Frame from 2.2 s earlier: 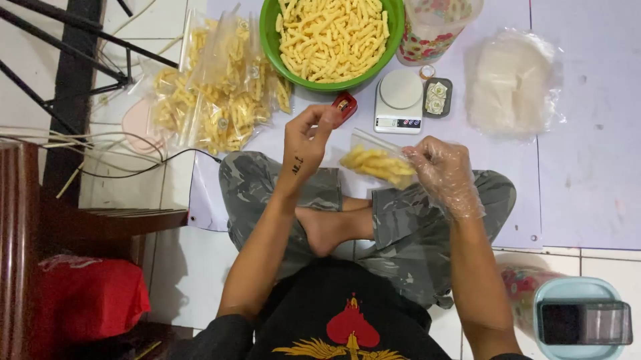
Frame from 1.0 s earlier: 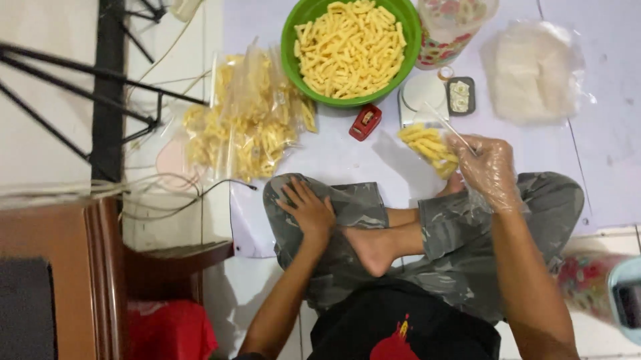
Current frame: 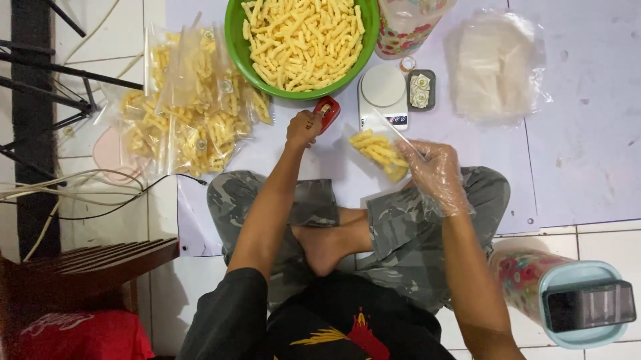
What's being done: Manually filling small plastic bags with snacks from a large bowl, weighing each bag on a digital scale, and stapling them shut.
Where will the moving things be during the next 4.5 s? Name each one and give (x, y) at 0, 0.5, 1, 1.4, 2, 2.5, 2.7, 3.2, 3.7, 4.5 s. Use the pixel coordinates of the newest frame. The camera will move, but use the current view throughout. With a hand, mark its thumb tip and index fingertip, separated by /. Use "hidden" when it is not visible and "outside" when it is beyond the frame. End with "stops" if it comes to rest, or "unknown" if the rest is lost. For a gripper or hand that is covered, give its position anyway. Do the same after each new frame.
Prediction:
clear plastic bag filled with yellow snacks: (380, 151) (378, 153) (373, 156) (370, 156) (370, 157) (364, 154) (365, 156) (362, 161) (371, 158) (369, 162)
left hand: (316, 115)/(313, 121) (320, 116)/(319, 121) (313, 119)/(311, 132) (314, 125)/(312, 134) (313, 131)/(313, 141) (330, 141)/(333, 145) (344, 139)/(351, 137) (339, 141)/(345, 140) (361, 152)/(367, 144) (357, 147)/(363, 132)
right hand: (401, 146)/(399, 147) (397, 148)/(395, 148) (393, 151)/(390, 151) (392, 151)/(388, 151) (391, 152)/(387, 152) (381, 146)/(379, 146) (385, 151)/(380, 149) (382, 159)/(374, 151) (385, 152)/(378, 148) (377, 152)/(367, 147)

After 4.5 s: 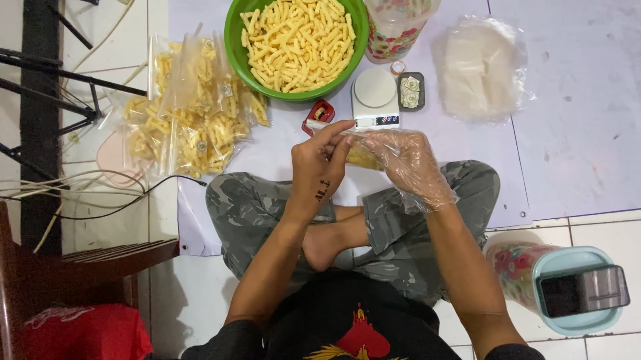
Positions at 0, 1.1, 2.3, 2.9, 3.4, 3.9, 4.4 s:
clear plastic bag filled with yellow snacks: (361, 151) (340, 152) (136, 56) (166, 61) (147, 77) stops
left hand: (348, 137)/(354, 122) (335, 140)/(331, 142) (115, 57)/(119, 59) (158, 63)/(139, 58) (382, 185)/(360, 152) (390, 183)/(386, 186) (390, 174)/(384, 184)
right hand: (367, 141)/(358, 137) (354, 149)/(352, 130) (326, 154)/(324, 150) (334, 154)/(334, 151) (433, 112)/(392, 70) (458, 112)/(414, 86) (479, 127)/(433, 72)

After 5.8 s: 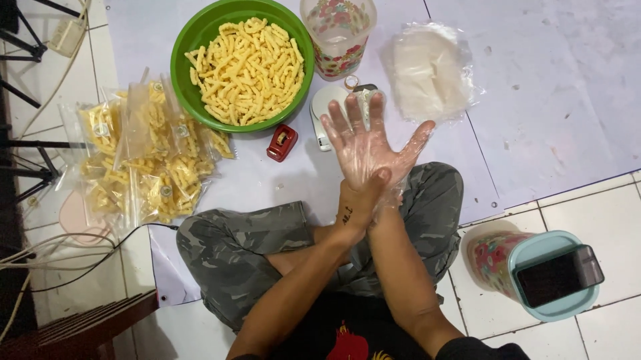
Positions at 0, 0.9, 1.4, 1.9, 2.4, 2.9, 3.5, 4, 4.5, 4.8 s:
left hand: (391, 170)/(383, 173) (339, 181)/(308, 136) (328, 183)/(347, 194) (329, 185)/(326, 146) (338, 196)/(365, 177) (345, 215)/(355, 217) (274, 141)/(324, 126) (364, 153)/(351, 132) (381, 183)/(359, 161) (352, 173)/(336, 133)
right hand: (429, 133)/(382, 99) (365, 189)/(301, 136) (326, 189)/(282, 162) (322, 201)/(287, 153) (344, 192)/(328, 207) (340, 232)/(340, 242) (380, 120)/(333, 108) (372, 102)/(343, 93) (358, 113)/(334, 119) (290, 147)/(303, 126)

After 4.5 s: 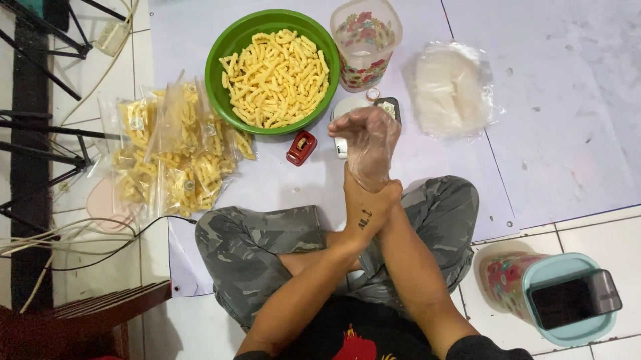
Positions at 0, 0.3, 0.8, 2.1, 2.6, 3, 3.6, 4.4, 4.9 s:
left hand: (398, 185)/(377, 162) (371, 172)/(356, 135) (385, 192)/(379, 170) (383, 127)/(375, 129) (374, 149)/(374, 148) (367, 171)/(362, 146) (296, 178)/(301, 168) (288, 179)/(292, 170) (289, 180)/(294, 171)
right hand: (380, 115)/(356, 120) (316, 141)/(329, 123) (304, 133)/(313, 146) (406, 114)/(363, 71) (390, 125)/(366, 132) (394, 76)/(377, 83) (428, 102)/(443, 93) (439, 105)/(446, 105) (440, 101)/(445, 103)

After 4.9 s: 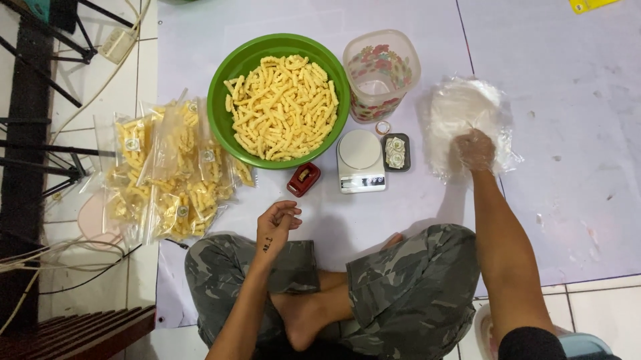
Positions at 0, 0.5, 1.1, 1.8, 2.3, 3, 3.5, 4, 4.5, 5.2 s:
small clear plastic bag: (469, 124) (481, 141) (331, 239) (323, 260) (314, 245) (273, 271) (294, 267) (293, 280) (297, 274) (342, 242)
left hand: (290, 215)/(296, 206) (292, 219)/(291, 207) (303, 237)/(311, 231) (267, 253)/(275, 243) (251, 237)/(271, 233) (278, 219)/(263, 246) (301, 224)/(282, 250) (310, 252)/(302, 241) (304, 237)/(294, 227) (340, 248)/(334, 227)
right hand: (461, 135)/(466, 136) (536, 97)/(528, 97) (366, 221)/(380, 207) (381, 236)/(386, 233) (359, 223)/(362, 220) (260, 300)/(274, 250) (283, 284)/(290, 246) (295, 277)/(300, 261) (310, 276)/(306, 267) (356, 240)/(347, 238)

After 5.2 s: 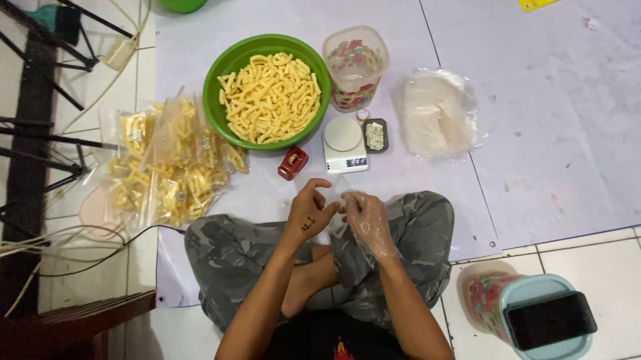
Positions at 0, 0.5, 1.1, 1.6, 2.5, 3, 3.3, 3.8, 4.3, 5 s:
small clear plastic bag: (337, 200) (259, 185) (212, 181) (211, 177) (205, 181) (211, 168) (235, 87) (286, 83) (290, 96) (267, 88)
handful of yellow snack sticks: hidden hidden hidden hidden (302, 83) (304, 91) (306, 69) (302, 99) (295, 100) (268, 95)
left hand: (336, 205)/(329, 189) (238, 198)/(238, 176) (203, 197)/(202, 189) (203, 196)/(203, 188) (199, 204)/(200, 195) (206, 180)/(204, 162) (248, 107)/(249, 86) (274, 96)/(272, 76) (279, 105)/(277, 82) (255, 107)/(251, 78)
right hand: (348, 196)/(341, 198) (299, 144)/(305, 163) (331, 89)/(332, 79) (323, 76)/(325, 69) (299, 84)/(303, 85) (296, 93)/(304, 89) (294, 68)/(295, 75) (291, 94)/(298, 98) (289, 94)/(307, 92) (283, 84)/(280, 85)

